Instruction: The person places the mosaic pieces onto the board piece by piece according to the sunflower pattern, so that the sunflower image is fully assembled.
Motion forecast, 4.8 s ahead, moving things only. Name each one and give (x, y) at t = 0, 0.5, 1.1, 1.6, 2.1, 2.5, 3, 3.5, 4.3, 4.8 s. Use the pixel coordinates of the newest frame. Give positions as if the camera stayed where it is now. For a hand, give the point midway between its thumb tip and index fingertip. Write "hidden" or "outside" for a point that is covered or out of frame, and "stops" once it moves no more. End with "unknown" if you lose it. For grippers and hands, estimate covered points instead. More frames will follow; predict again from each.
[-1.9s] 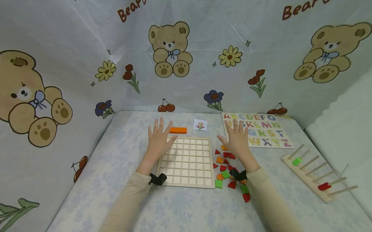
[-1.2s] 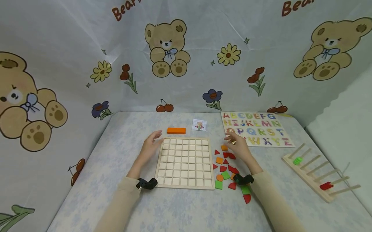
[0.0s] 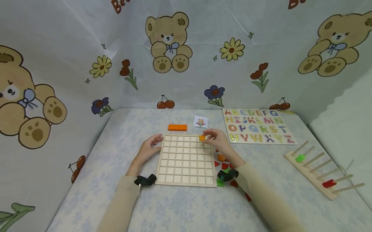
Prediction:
orange square tile: (202, 138) (187, 142) stops
red triangle tile: (219, 150) (219, 150) (219, 150) (219, 150) (219, 150) (219, 150) (218, 149) (218, 148) (194, 144) (193, 145)
right hand: (206, 137) (189, 142) (190, 143) (192, 143) (214, 142) (232, 148) (220, 149) (218, 147) (195, 144) (202, 143)

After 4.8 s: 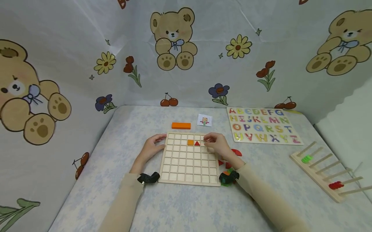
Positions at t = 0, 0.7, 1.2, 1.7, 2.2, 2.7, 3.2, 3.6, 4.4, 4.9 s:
red triangle tile: (220, 163) (220, 163) (221, 163) (220, 162) (216, 164) (216, 163) (192, 142) (184, 141) stops
right hand: (206, 142) (221, 162) (220, 162) (220, 162) (222, 160) (218, 163) (195, 143) (185, 140) (199, 138) (225, 153)

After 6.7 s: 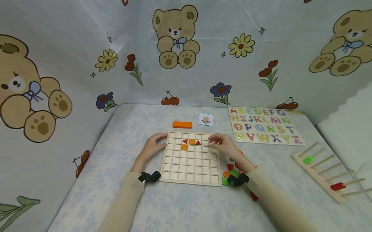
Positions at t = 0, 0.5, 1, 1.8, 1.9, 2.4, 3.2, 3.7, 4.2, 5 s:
orange round tile: (226, 174) (226, 174) (225, 173) (192, 147) stops
orange square tile: hidden hidden hidden hidden hidden hidden (244, 174) (234, 165) (201, 149) (198, 148)
right hand: (211, 143) (228, 171) (226, 173) (194, 147) (193, 147) (204, 146) (243, 173) (234, 165) (202, 148) (199, 149)

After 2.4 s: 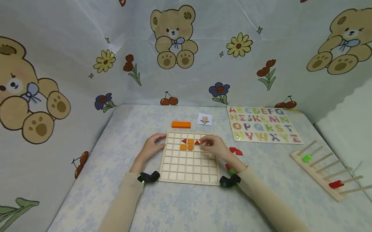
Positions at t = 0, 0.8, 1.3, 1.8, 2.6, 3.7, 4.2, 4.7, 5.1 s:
orange square tile: hidden (243, 173) (233, 165) (200, 149) stops
left hand: (169, 139) (169, 139) (169, 139) (169, 139) (170, 140) (170, 140) (169, 141) (169, 145) (171, 147)
right hand: (202, 146) (242, 172) (233, 164) (201, 148) (198, 149) (217, 148) (246, 167) (249, 174) (245, 170)

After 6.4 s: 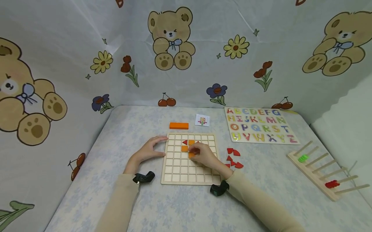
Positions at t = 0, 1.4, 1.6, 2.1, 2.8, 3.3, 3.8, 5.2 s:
red triangle tile: hidden (216, 154) (204, 154) (199, 155) stops
red triangle tile: (233, 163) (233, 163) (233, 163) (233, 163) (233, 163) (233, 163) (233, 163) (184, 156)
right hand: (191, 155) (217, 153) (205, 154) (201, 156) (199, 156) (220, 153) (233, 162) (185, 156)

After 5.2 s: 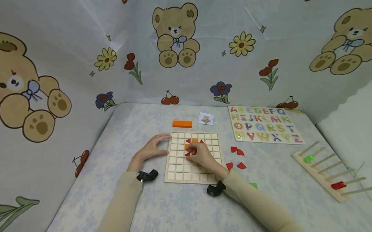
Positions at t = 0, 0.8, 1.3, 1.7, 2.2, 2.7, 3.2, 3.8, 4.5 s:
green square tile: (233, 173) (233, 173) (233, 173) (233, 173) (234, 172) (233, 171) (203, 162) (195, 161) (196, 161)
right hand: (188, 154) (189, 153) (205, 144) (235, 152) (236, 171) (234, 170) (204, 162) (197, 161) (216, 165)

